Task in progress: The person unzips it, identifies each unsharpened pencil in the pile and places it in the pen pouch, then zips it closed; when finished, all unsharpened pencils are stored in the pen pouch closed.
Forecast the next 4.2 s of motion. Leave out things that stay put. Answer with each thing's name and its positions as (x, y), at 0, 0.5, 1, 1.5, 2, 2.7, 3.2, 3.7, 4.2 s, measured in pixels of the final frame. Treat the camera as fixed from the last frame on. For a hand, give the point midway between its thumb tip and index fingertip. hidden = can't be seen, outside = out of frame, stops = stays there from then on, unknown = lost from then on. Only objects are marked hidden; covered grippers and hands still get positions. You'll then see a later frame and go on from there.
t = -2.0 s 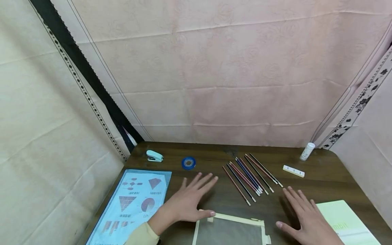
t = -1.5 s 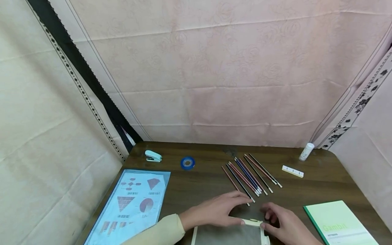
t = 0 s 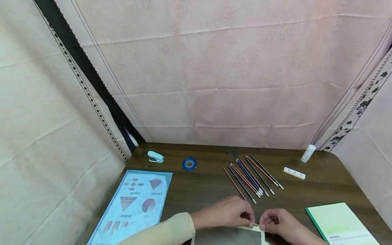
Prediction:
mesh zipper pen pouch with cream trim: (228, 236) (227, 235) (227, 232) (231, 231) (235, 229) (239, 227) (244, 227) (241, 225) (236, 221)
left hand: (252, 225) (250, 220) (244, 214) (233, 210) (226, 207) (214, 201) (205, 198) (204, 194) (202, 190)
right hand: (259, 225) (258, 221) (260, 218) (264, 217) (267, 216) (271, 213) (278, 213) (277, 213) (272, 216)

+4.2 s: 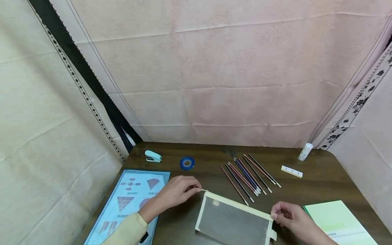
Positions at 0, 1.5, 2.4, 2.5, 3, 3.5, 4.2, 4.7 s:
mesh zipper pen pouch with cream trim: (234, 220) (230, 213) (221, 218) stops
left hand: (200, 190) (222, 200) (218, 204) stops
right hand: (270, 215) (253, 218) (245, 227) (245, 228) (243, 203) (236, 188) (235, 190) (234, 191)

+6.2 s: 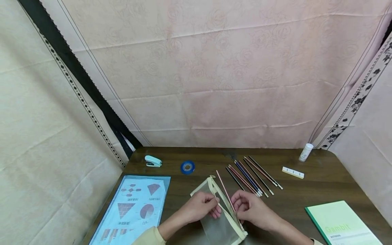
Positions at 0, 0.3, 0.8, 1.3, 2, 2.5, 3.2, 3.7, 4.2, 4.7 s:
red unsharpened pencil: (229, 199) (227, 203) (227, 205) (214, 234) hidden hidden hidden hidden hidden hidden
dark unsharpened pencil: (239, 185) (239, 185) (239, 185) (239, 185) (239, 185) (247, 187) (245, 188) (245, 190) (245, 193) (245, 204)
right hand: (233, 210) (233, 214) (230, 215) (232, 205) (243, 191) (241, 190) (241, 191) (242, 191) (241, 189) (237, 196)

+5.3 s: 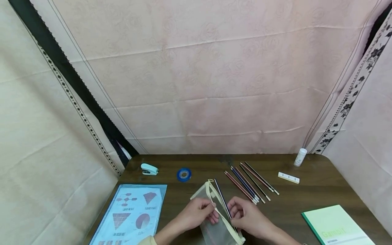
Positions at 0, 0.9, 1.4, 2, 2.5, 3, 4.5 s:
right hand: (228, 217) (227, 219) (230, 206) (244, 181) (249, 183) stops

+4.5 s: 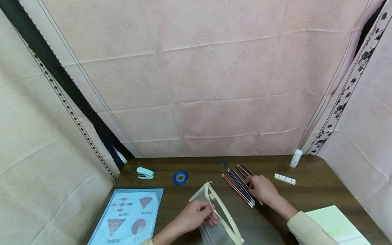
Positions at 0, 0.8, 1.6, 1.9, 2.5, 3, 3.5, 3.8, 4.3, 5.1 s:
red unsharpened pencil: (247, 186) (244, 185) (239, 189) (229, 204) (216, 213) (215, 218) hidden hidden hidden hidden
dark unsharpened pencil: (242, 174) (242, 174) (242, 174) (242, 174) (242, 174) (242, 174) (242, 174) (242, 174) (242, 174) (247, 188)
right hand: (246, 186) (247, 187) (241, 185) (233, 196) (223, 213) (222, 212) (228, 197) (238, 185) (249, 183) (251, 186)

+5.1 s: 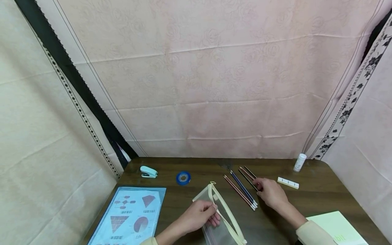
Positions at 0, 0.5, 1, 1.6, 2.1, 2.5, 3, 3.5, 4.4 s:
dark unsharpened pencil: (253, 185) (253, 184) (251, 182) (234, 182) (222, 200) (219, 208) (219, 212) hidden hidden
right hand: (254, 188) (254, 187) (252, 184) (238, 184) (227, 202) (226, 214) (226, 218) (229, 207) (254, 174)

